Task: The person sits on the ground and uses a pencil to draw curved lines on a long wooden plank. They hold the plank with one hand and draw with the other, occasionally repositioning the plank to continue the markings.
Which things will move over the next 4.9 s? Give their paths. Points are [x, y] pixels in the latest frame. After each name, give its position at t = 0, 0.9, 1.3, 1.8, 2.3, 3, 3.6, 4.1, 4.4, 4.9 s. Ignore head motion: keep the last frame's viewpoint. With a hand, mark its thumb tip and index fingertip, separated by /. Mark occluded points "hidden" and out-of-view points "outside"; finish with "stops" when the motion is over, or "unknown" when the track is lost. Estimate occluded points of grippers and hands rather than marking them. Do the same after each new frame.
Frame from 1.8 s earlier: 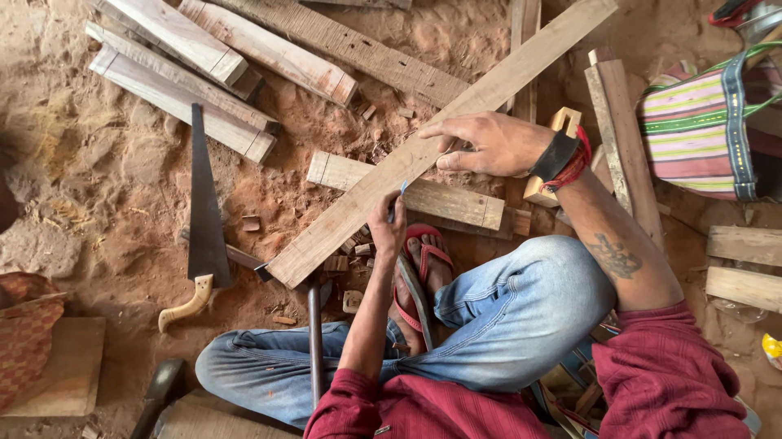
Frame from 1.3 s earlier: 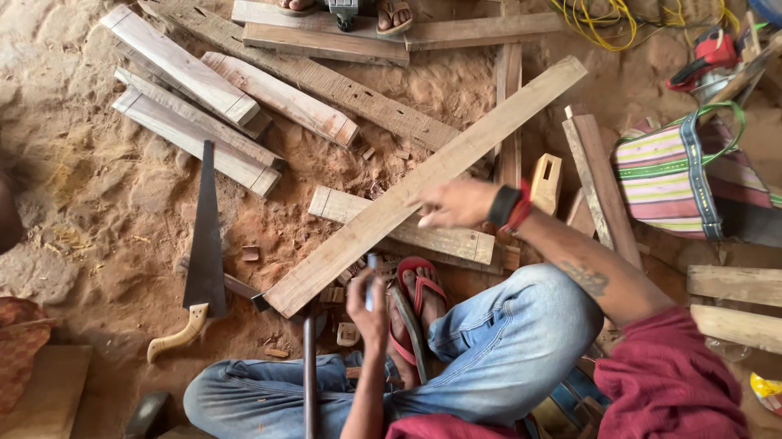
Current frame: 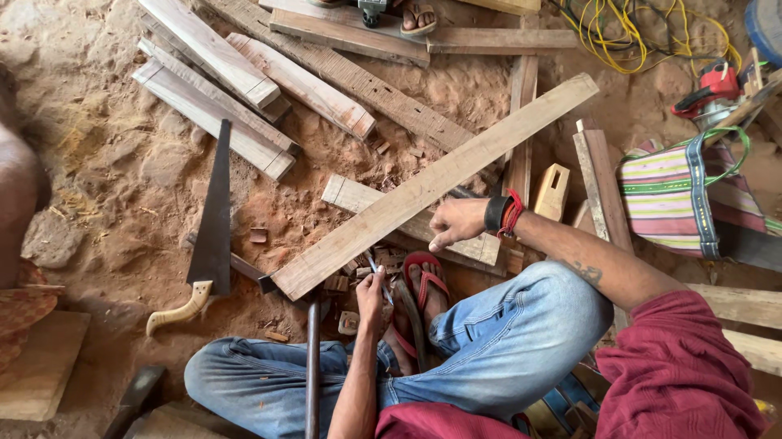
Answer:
blue pencil: [379, 278] [379, 278] [378, 276] [378, 278] [377, 277] [389, 268] [399, 271] [398, 280] stops
left hand: [382, 259]/[390, 276] [380, 263]/[390, 275] [380, 263]/[390, 275] [381, 264]/[391, 276] [381, 264]/[390, 276] [399, 279]/[396, 267] [393, 280]/[388, 279] [395, 280]/[393, 276] [395, 281]/[393, 276] [401, 279]/[400, 273]
right hand: [434, 247]/[456, 239] [439, 251]/[451, 239] [438, 250]/[430, 235] [442, 250]/[432, 233] [440, 247]/[430, 232] [438, 243]/[429, 230] [438, 243]/[428, 229] [439, 243]/[428, 228] [438, 243]/[428, 228] [448, 241]/[437, 225]

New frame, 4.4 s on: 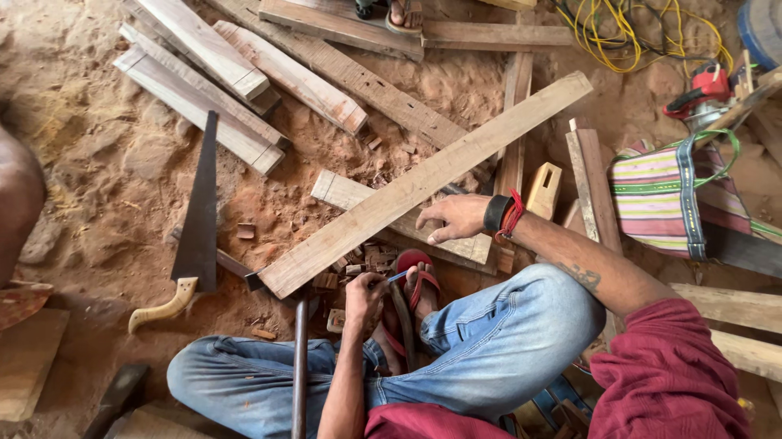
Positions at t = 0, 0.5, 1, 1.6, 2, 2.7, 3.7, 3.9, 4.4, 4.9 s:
left hand: [387, 278]/[385, 273] [393, 277]/[392, 271] [398, 275]/[400, 265] [400, 272]/[402, 264] [405, 270]/[401, 255] [397, 259]/[392, 255] [397, 259]/[396, 256] [396, 260]/[394, 260] [389, 251]/[389, 251] [394, 257]/[393, 253]
right hand: [431, 242]/[421, 226] [441, 240]/[430, 223] [444, 240]/[430, 221] [433, 233]/[421, 214] [429, 230]/[417, 210] [437, 232]/[426, 213] stops

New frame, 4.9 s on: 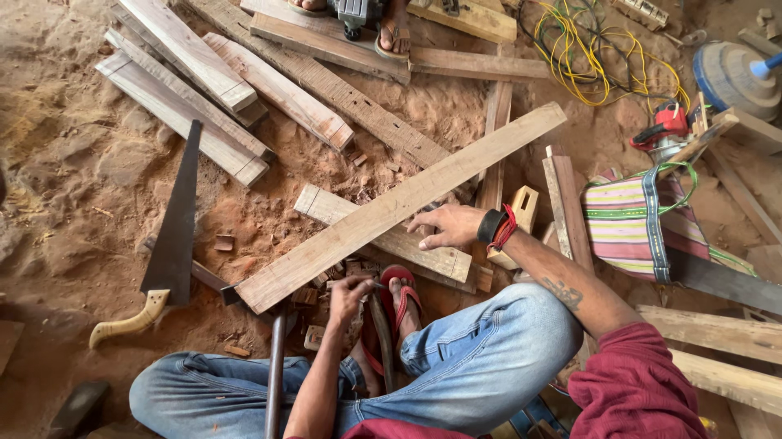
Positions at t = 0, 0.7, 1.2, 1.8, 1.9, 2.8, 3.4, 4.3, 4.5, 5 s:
long pale wooden plank: [415, 194] [415, 194] [415, 194] [415, 194] [415, 194] [462, 185] [463, 197] [466, 205] stops
blue pencil: [374, 285] [367, 283] [369, 288] [244, 271] [217, 292] [228, 250] [250, 246] [288, 252] [277, 260] [329, 242]
left hand: [373, 275]/[373, 270] [366, 270]/[363, 270] [360, 274]/[351, 273] [273, 301]/[261, 294] [249, 310]/[237, 306] [264, 258]/[258, 257] [282, 245]/[278, 245] [295, 231]/[293, 224] [283, 243]/[284, 236] [340, 225]/[337, 223]
right hand: [421, 248]/[410, 229] [422, 248]/[412, 229] [424, 249]/[413, 229] [453, 217]/[434, 203] [438, 213]/[413, 190] [450, 223]/[413, 187] [446, 233]/[421, 193] stops

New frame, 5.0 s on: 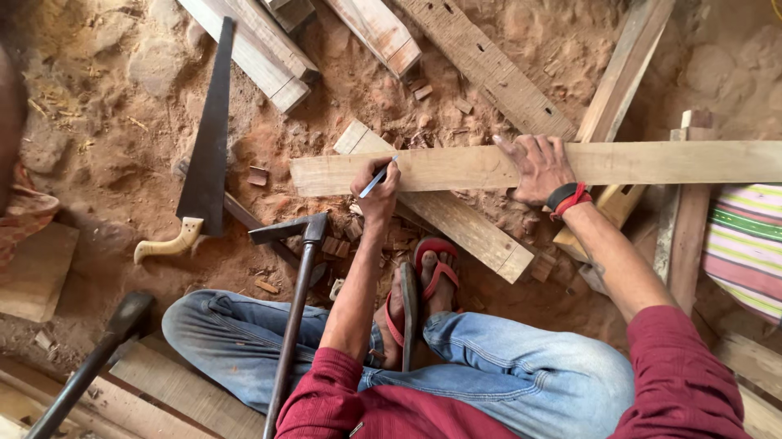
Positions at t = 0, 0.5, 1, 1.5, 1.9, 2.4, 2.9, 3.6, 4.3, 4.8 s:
long pale wooden plank: [552, 165] [551, 166] [545, 166] [548, 165] [546, 167] [547, 166] [554, 164] [568, 161] stops
blue pencil: [376, 179] [355, 181] [354, 202] [378, 178] [388, 214] [363, 217] [345, 182] [361, 160] stops
left hand: [391, 161]/[388, 158] [369, 157]/[367, 154] [370, 175]/[367, 177] [391, 156]/[387, 155] [399, 191]/[395, 193] [369, 194]/[370, 194] [353, 160]/[354, 156] [373, 138]/[372, 132] [375, 141]/[375, 137] [370, 143]/[370, 136]
right hand: [517, 191]/[497, 137] [521, 191]/[499, 137] [511, 196]/[500, 139] [515, 193]/[500, 138] [520, 197]/[499, 140] [513, 195]/[500, 139] [518, 193]/[503, 139] [531, 177]/[516, 132] [518, 187]/[510, 131] [524, 186]/[508, 130]

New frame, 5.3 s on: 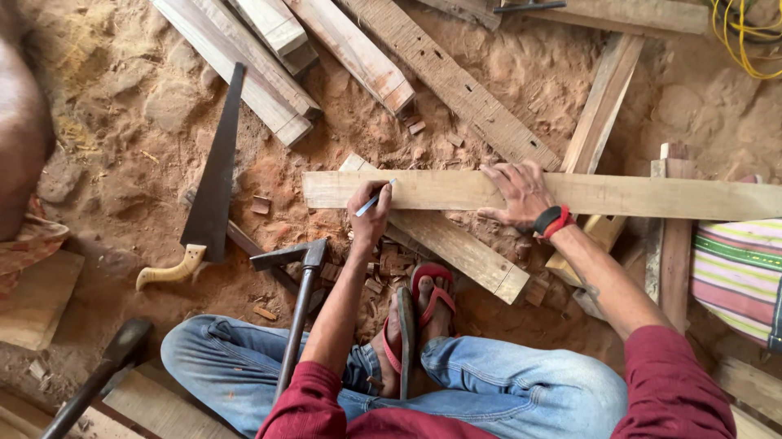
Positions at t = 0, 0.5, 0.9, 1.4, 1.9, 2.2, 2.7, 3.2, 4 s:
left hand: [388, 183]/[386, 180] [386, 184]/[385, 182] [387, 184]/[385, 183] [379, 182]/[382, 176] [380, 180]/[384, 173] [380, 177]/[383, 168] [377, 182]/[378, 173] [399, 199]/[397, 196] [389, 192]/[387, 194]

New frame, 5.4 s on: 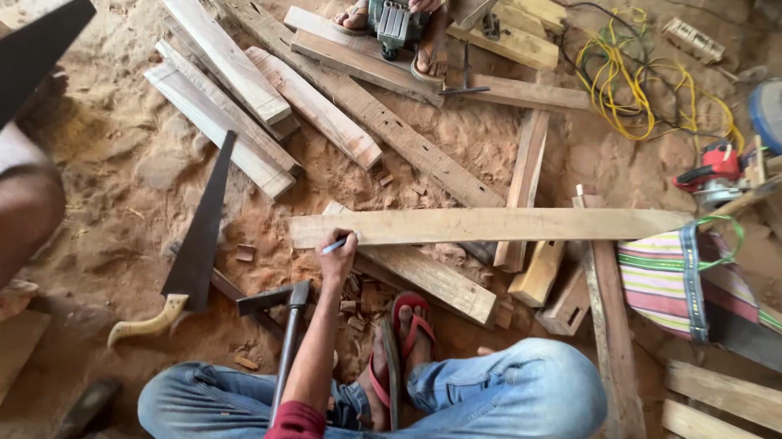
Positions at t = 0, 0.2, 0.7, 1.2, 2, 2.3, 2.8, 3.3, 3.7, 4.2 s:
blue pencil: [337, 244] [339, 241] [340, 254] [327, 301] [346, 240] [343, 239] [345, 241] [345, 245] [345, 242] [344, 239]
left hand: [354, 231]/[352, 230] [355, 224]/[353, 223] [359, 236]/[359, 234] [340, 286]/[341, 285] [369, 228]/[368, 225] [367, 229]/[367, 224] [367, 232]/[367, 227] [365, 238]/[365, 232] [364, 235]/[365, 230] [365, 229]/[365, 225]
right hand: [481, 309]/[476, 305] [530, 304]/[519, 300] [579, 269]/[569, 255] [589, 285]/[592, 257] [525, 294]/[518, 276] [516, 288]/[502, 270] [496, 318]/[488, 294] [504, 364]/[498, 340] [540, 318]/[540, 294] [509, 297]/[506, 281]

